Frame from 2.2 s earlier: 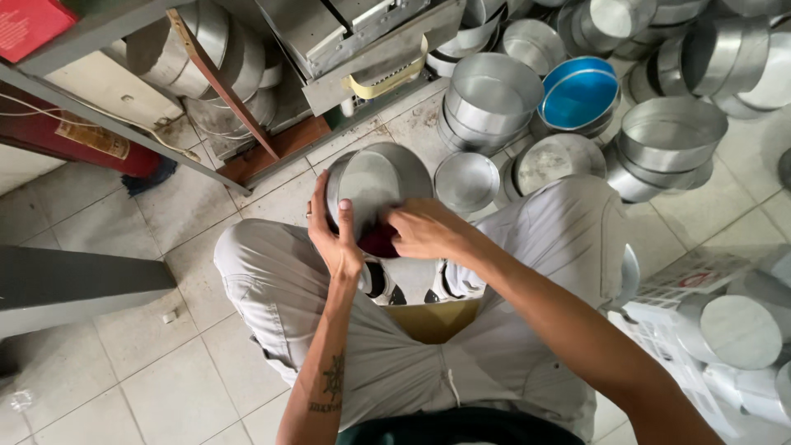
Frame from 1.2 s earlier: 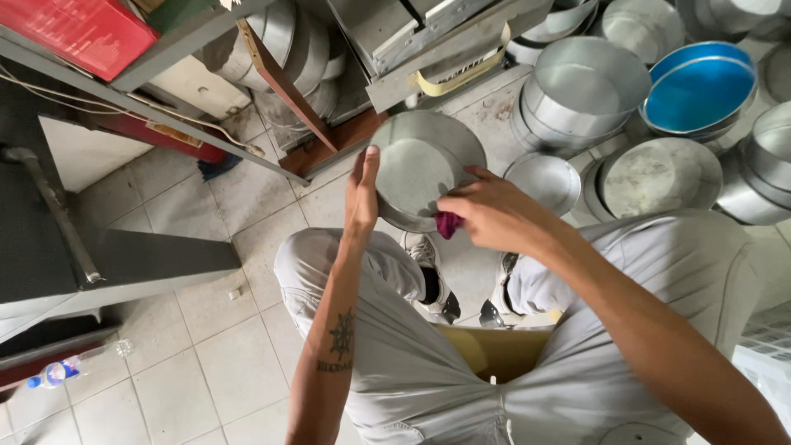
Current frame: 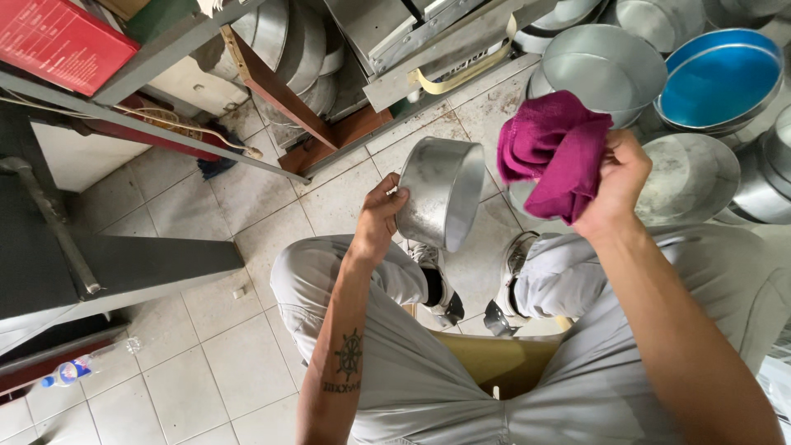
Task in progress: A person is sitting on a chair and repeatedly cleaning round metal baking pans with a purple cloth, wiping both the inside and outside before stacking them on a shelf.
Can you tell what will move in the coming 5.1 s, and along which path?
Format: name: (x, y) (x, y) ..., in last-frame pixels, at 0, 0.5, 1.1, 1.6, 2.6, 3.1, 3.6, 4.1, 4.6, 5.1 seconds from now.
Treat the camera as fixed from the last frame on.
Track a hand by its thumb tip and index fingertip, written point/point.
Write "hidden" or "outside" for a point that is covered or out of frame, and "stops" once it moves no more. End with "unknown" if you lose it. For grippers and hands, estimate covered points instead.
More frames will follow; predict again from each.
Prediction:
small round metal baking pan: (441, 193) (433, 196) (465, 198) (439, 209) (449, 221) (419, 214) (420, 177) (396, 204) (404, 184) (427, 198)
purple cloth: (552, 153) (436, 199) (517, 166) (445, 203) (491, 196) (440, 196) (469, 145) (415, 179) (433, 170) (466, 174)
left hand: (407, 197)/(402, 203) (419, 194)/(419, 177) (427, 210)/(435, 218) (426, 209)/(435, 199) (430, 207)/(442, 199) (409, 203)/(417, 206) (384, 198)/(393, 208) (372, 191)/(391, 199) (371, 197)/(387, 212) (398, 190)/(410, 193)
right hand: (606, 141)/(614, 160) (464, 236)/(435, 209) (473, 187)/(462, 168) (453, 222)/(437, 204) (484, 168)/(477, 189) (444, 197)/(432, 190) (465, 119)/(449, 135) (415, 216)/(399, 197) (450, 168)/(425, 150) (476, 155)/(452, 165)

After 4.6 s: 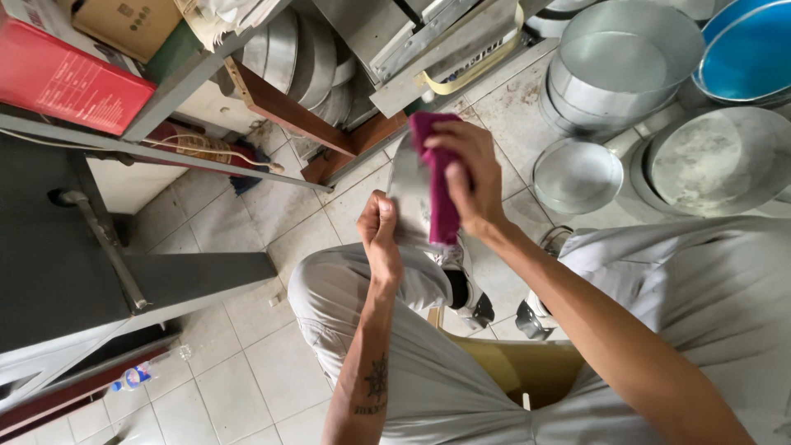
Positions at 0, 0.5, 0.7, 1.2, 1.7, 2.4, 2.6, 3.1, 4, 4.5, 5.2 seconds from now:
small round metal baking pan: (414, 192) (440, 203) (422, 190) (347, 162) (355, 167) (424, 212) (432, 214) (431, 228) (487, 190) (467, 212) (444, 181)
purple cloth: (439, 177) (475, 177) (413, 190) (462, 149) (386, 174) (416, 179) (437, 182) (511, 200) (459, 205) (486, 215) (435, 245)
left hand: (382, 206)/(399, 220) (409, 197)/(422, 200) (385, 199)/(402, 200) (295, 202)/(308, 193) (320, 204)/(329, 198) (402, 201)/(420, 224) (413, 210)/(420, 233) (361, 194)/(376, 205) (422, 193)/(425, 166) (435, 207)/(424, 169) (401, 209)/(378, 167)
right hand: (454, 174)/(429, 157) (483, 157)/(461, 168) (427, 223)/(406, 209) (486, 163)/(459, 172) (406, 207)/(381, 167) (415, 193)/(404, 171) (427, 175)/(418, 162) (484, 190)/(497, 216) (452, 254)/(445, 247) (497, 247)/(491, 243) (460, 280)/(458, 269)

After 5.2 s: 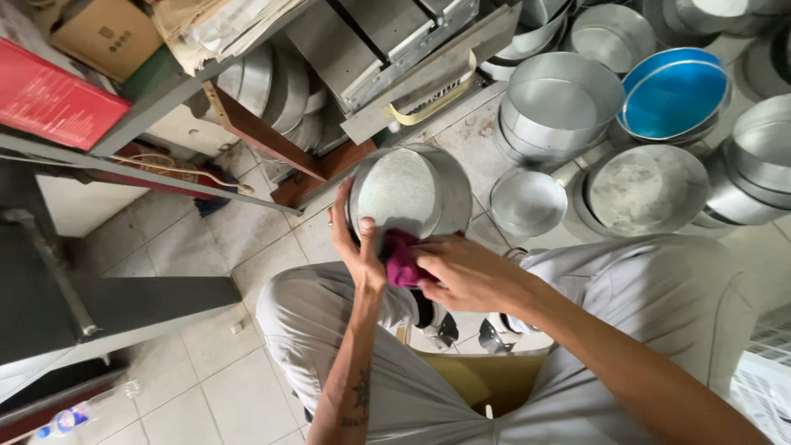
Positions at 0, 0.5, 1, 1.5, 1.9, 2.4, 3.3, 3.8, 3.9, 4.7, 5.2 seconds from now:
small round metal baking pan: (409, 198) (399, 198) (368, 192) (309, 190) (325, 188) (321, 199) (344, 206) (354, 188) (349, 188) (441, 253) (449, 253)
purple cloth: (402, 258) (385, 264) (373, 252) (358, 200) (286, 242) (342, 169) (343, 170) (369, 261) (365, 270) (470, 240) (472, 195)
left hand: (369, 222)/(348, 185) (352, 226)/(332, 183) (333, 235)/(298, 177) (274, 231)/(242, 177) (269, 230)/(248, 186) (274, 229)/(259, 183) (290, 226)/(284, 183) (324, 233)/(293, 179) (317, 235)/(286, 180) (435, 248)/(425, 255) (428, 255)/(425, 268)
right hand: (425, 291)/(422, 281) (417, 285)/(411, 287) (391, 267)/(385, 272) (354, 231)/(356, 235) (288, 258)/(263, 258) (369, 203)/(350, 178) (374, 205)/(340, 195) (377, 262)/(361, 270) (383, 275)/(362, 272) (456, 249)/(470, 255) (473, 190)/(464, 199)

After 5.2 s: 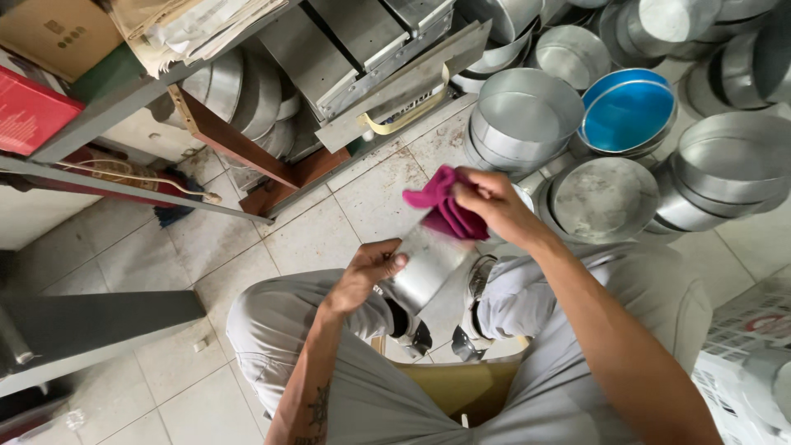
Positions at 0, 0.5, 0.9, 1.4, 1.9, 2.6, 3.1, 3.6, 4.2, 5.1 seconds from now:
small round metal baking pan: (426, 263) (418, 261) (429, 257) (418, 257) (411, 248) (437, 237) (425, 247) (421, 259) (450, 239) (424, 242)
purple cloth: (450, 206) (434, 264) (443, 253) (424, 248) (418, 245) (467, 214) (458, 215) (434, 242) (494, 213) (432, 258)
left hand: (406, 266)/(403, 279) (410, 222)/(415, 216) (393, 239)/(413, 232) (389, 229)/(411, 220) (395, 237)/(409, 221) (431, 265)/(433, 245) (404, 249)/(414, 257) (412, 243)/(408, 242) (419, 263)/(425, 261) (408, 242)/(418, 257)
right hand: (451, 202)/(441, 210) (429, 263)/(420, 233) (437, 243)/(431, 227) (418, 265)/(411, 237) (416, 262)/(407, 227) (472, 200)/(454, 220) (471, 203)/(455, 225) (441, 231)/(429, 240) (484, 202)/(467, 200) (439, 269)/(418, 239)

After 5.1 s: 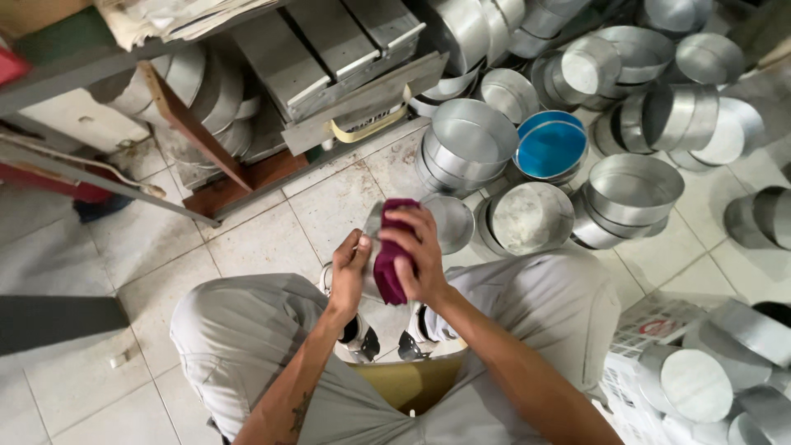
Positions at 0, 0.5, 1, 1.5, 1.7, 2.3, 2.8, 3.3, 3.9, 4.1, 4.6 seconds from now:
small round metal baking pan: (386, 241) (396, 244) (374, 250) (384, 253) (377, 237) (387, 262) (387, 269) (379, 234) (379, 242) (386, 240) (405, 242)
purple cloth: (394, 253) (434, 228) (389, 249) (414, 230) (406, 259) (392, 237) (428, 234) (412, 254) (446, 225) (444, 216) (377, 259)
left hand: (371, 241)/(380, 256) (387, 271)/(384, 248) (370, 239)/(367, 237) (373, 255)/(377, 268) (365, 250)/(371, 258) (374, 256)/(384, 270) (344, 250)/(351, 272) (315, 225)/(331, 219) (352, 236)/(341, 220) (358, 240)/(347, 222) (367, 241)/(359, 221)
right hand: (402, 263)/(381, 237) (440, 216)/(422, 211) (395, 241)/(380, 218) (413, 209)/(392, 201) (406, 216)/(385, 227) (394, 230)/(385, 213) (420, 216)/(408, 222) (391, 262)/(404, 258) (430, 220)/(412, 224) (480, 208)/(450, 207) (387, 276)/(376, 273)

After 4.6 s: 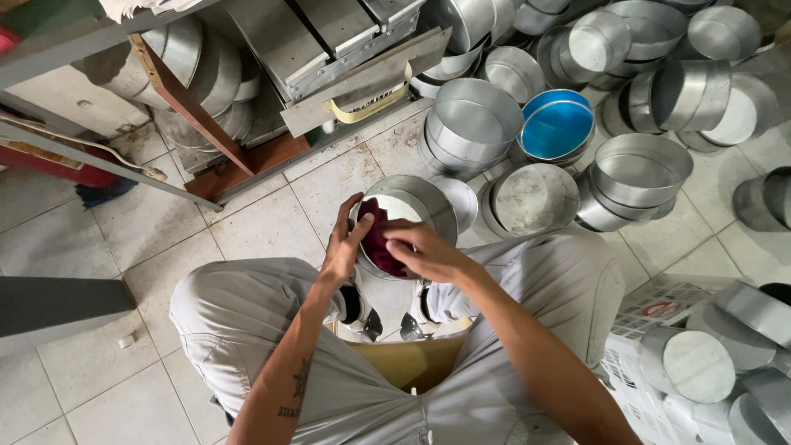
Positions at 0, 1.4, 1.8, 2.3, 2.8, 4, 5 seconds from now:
small round metal baking pan: (408, 220) (383, 224) (392, 220) (389, 219) (378, 208) (386, 206) (380, 213)
purple cloth: (379, 237) (435, 197) (394, 231) (388, 248) (383, 253) (374, 255) (374, 263)
left hand: (370, 219)/(361, 199) (356, 218)/(346, 186) (364, 224)/(355, 190) (368, 232)/(353, 193) (355, 227)/(338, 190) (365, 215)/(339, 191) (355, 221)/(338, 191)
right hand: (389, 254)/(378, 251) (470, 196)/(456, 186) (386, 266)/(370, 268) (384, 268)/(372, 265) (383, 272)/(386, 275) (382, 278)/(394, 275) (391, 281)/(400, 278)

